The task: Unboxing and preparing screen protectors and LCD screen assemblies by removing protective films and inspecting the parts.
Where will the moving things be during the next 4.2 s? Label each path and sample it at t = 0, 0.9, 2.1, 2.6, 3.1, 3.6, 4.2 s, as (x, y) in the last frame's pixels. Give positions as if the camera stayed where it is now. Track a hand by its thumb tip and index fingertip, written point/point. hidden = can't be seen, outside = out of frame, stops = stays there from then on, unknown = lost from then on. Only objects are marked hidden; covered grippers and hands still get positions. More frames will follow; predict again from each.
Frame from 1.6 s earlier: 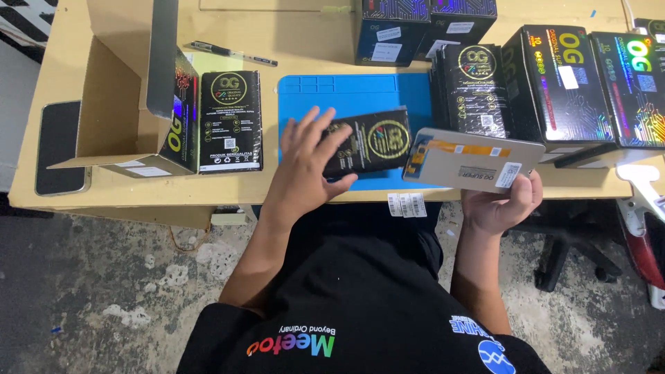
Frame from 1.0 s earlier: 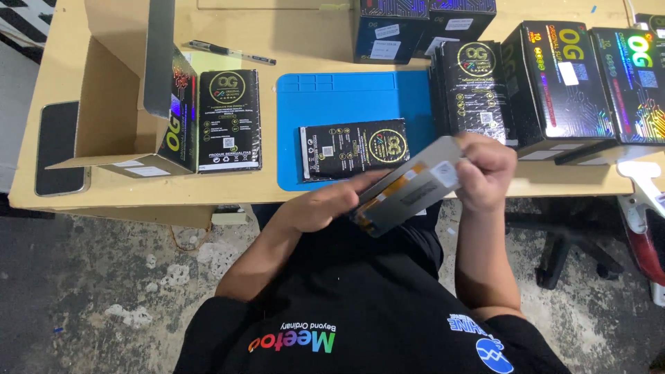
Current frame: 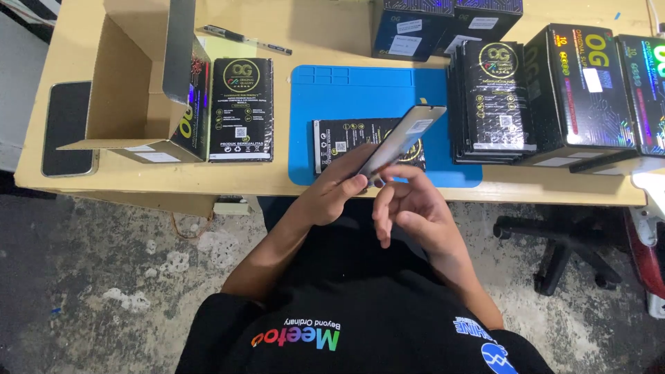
phone LCD screen assembly: (402, 142) (335, 110) (331, 112) (329, 110) (349, 115) (360, 120) (356, 119)
left hand: (364, 176)/(394, 156) (339, 178)/(332, 103) (324, 179)/(325, 97) (325, 175)/(321, 95) (347, 192)/(342, 107) (372, 193)/(367, 120) (352, 166)/(349, 120)
right hand: (399, 220)/(382, 168) (350, 250)/(331, 198) (346, 221)/(333, 192) (347, 257)/(330, 245) (361, 210)/(353, 184) (365, 203)/(361, 182) (351, 188)/(389, 124)

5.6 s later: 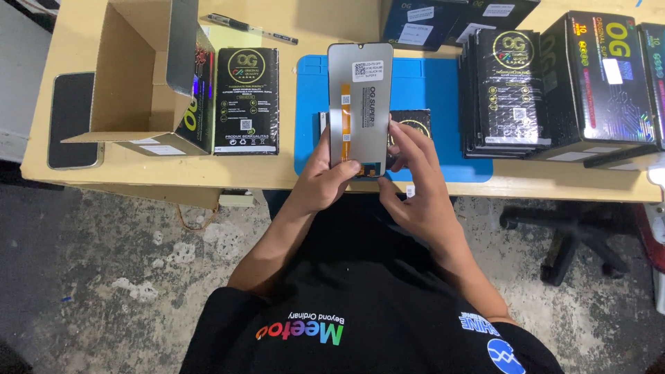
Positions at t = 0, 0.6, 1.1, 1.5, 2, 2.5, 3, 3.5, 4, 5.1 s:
phone LCD screen assembly: (359, 109) (360, 106) (358, 115) (360, 122) (387, 162) (398, 170) (401, 175) (420, 142) (445, 127) (424, 166)
left hand: (358, 165)/(357, 114) (373, 169)/(364, 118) (369, 175)/(365, 122) (365, 187)/(371, 137) (369, 215)/(381, 177) (376, 216)/(391, 181) (379, 210)/(389, 183) (403, 196)/(411, 148) (422, 201)/(427, 121) (416, 211)/(428, 210)
right hand: (379, 178)/(391, 126) (360, 176)/(395, 122) (373, 188)/(375, 171) (381, 195)/(368, 193) (401, 176)/(383, 182) (444, 152)/(435, 141) (449, 161)/(418, 116) (413, 155)/(492, 93) (444, 123)/(507, 63) (423, 164)/(435, 86)

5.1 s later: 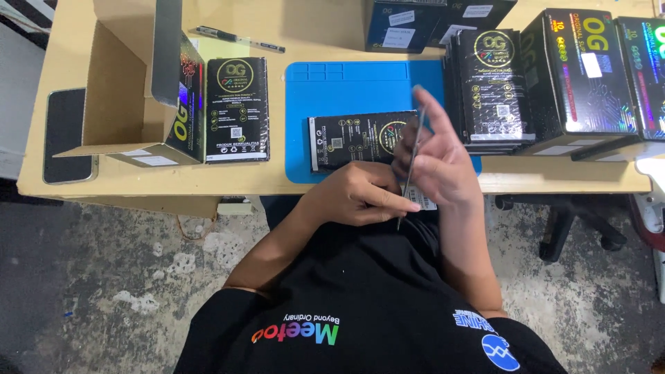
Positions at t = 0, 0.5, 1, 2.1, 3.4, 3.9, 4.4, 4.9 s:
phone LCD screen assembly: (412, 166) (397, 193) (395, 197) (421, 138) (382, 119) stops
clear printed protective film: hidden hidden hidden hidden (382, 119) (384, 115) (365, 139) (379, 190)
left hand: (405, 211)/(416, 209) (395, 188)/(404, 185) (377, 174)/(386, 159) (399, 203)/(413, 206) (331, 153)/(333, 146) (346, 169)/(342, 138) (346, 166)/(340, 136) (343, 170)/(337, 142)
right hand: (410, 164)/(419, 88) (392, 192)/(383, 118) (389, 199)/(380, 125) (424, 135)/(447, 90) (441, 130)/(449, 103) (451, 92)/(452, 102) (363, 176)/(365, 178) (435, 220)/(436, 220)

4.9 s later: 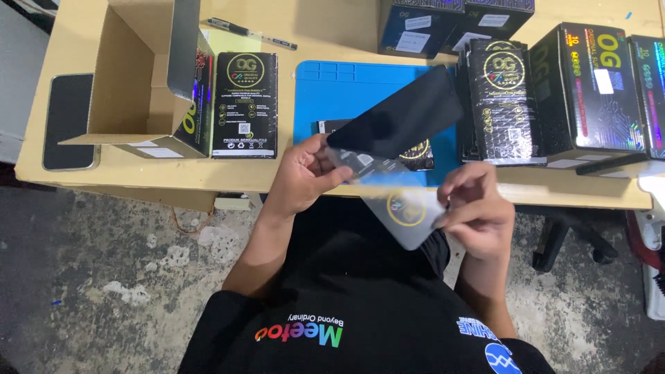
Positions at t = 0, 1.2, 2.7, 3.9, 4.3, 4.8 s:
phone LCD screen assembly: (395, 119) (375, 129) (375, 134) (379, 151) (378, 161) (381, 167)
clear printed protective film: (387, 194) (375, 176) (373, 176) (379, 153) (378, 161) (381, 167)
left hand: (351, 172)/(346, 144) (322, 155)/(319, 118) (318, 153)/(316, 114) (321, 164)/(326, 128) (323, 176)/(337, 137) (332, 166)/(341, 149)
right hand: (442, 227)/(442, 227) (434, 181)/(432, 183) (435, 177)/(432, 179) (443, 169)/(441, 165) (440, 178)/(435, 178) (445, 177)/(440, 181)

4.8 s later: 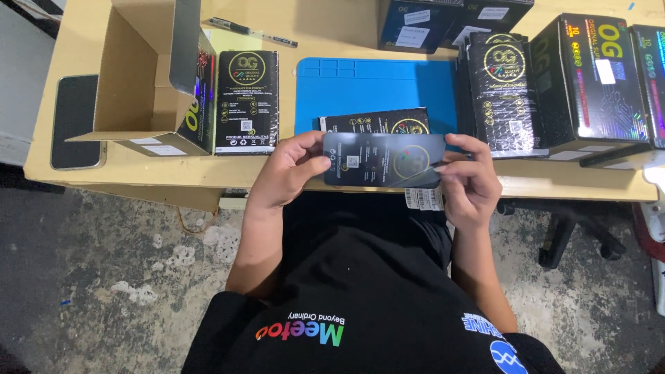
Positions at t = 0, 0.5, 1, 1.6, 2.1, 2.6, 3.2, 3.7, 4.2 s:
phone LCD screen assembly: (382, 160) (386, 165) (388, 169) (392, 166) (391, 169) (388, 166) (376, 130) (351, 99) (363, 108)
clear printed protective film: (382, 160) (386, 164) (389, 161) (393, 165) (396, 172) (393, 169) (376, 130) (351, 97) (363, 108)
left hand: (333, 160)/(342, 143) (327, 153)/(338, 151) (333, 159)/(345, 154) (334, 157)/(343, 152) (336, 161)/(345, 159) (333, 156)/(343, 155) (327, 143)/(336, 135) (325, 150)/(310, 134) (329, 163)/(318, 141)
right hand: (447, 169)/(442, 173) (453, 167)/(445, 170) (461, 158)/(451, 165) (463, 163)/(457, 171) (463, 183)/(457, 187) (456, 184)/(453, 192) (463, 177)/(460, 180) (342, 223)/(329, 159) (379, 171)/(379, 104)

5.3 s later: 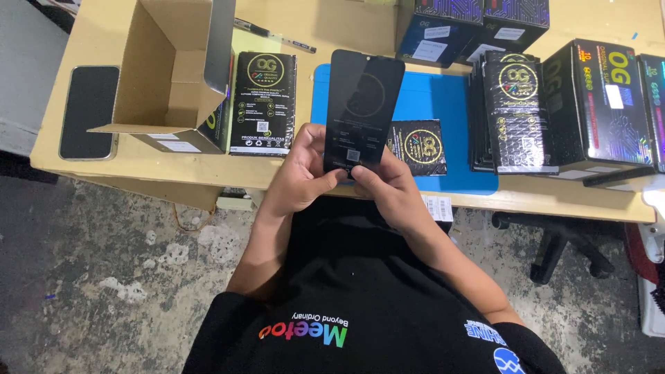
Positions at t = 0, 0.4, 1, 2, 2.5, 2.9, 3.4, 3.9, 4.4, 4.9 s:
phone LCD screen assembly: (361, 114) (366, 119) (375, 104) (375, 112) (378, 115) (352, 110) (340, 107) (344, 115) (350, 116) (356, 121)
clear printed protective film: (361, 114) (366, 119) (375, 104) (375, 112) (378, 115) hidden hidden hidden hidden hidden
left hand: (347, 174)/(332, 138) (350, 178)/(336, 143) (348, 158)/(346, 130) (332, 145)/(344, 137) (350, 167)/(339, 122) (348, 152)/(362, 120) (335, 160)/(350, 121) (347, 167)/(353, 130) (364, 172)/(364, 137) (364, 177)/(358, 121)
right hand: (358, 168)/(345, 153) (372, 162)/(356, 158) (369, 163)/(358, 137) (364, 163)/(350, 149) (364, 169)/(358, 142) (350, 189)/(362, 140) (343, 213)/(336, 190) (369, 189)/(383, 139) (350, 186)/(392, 119) (362, 186)/(392, 128)

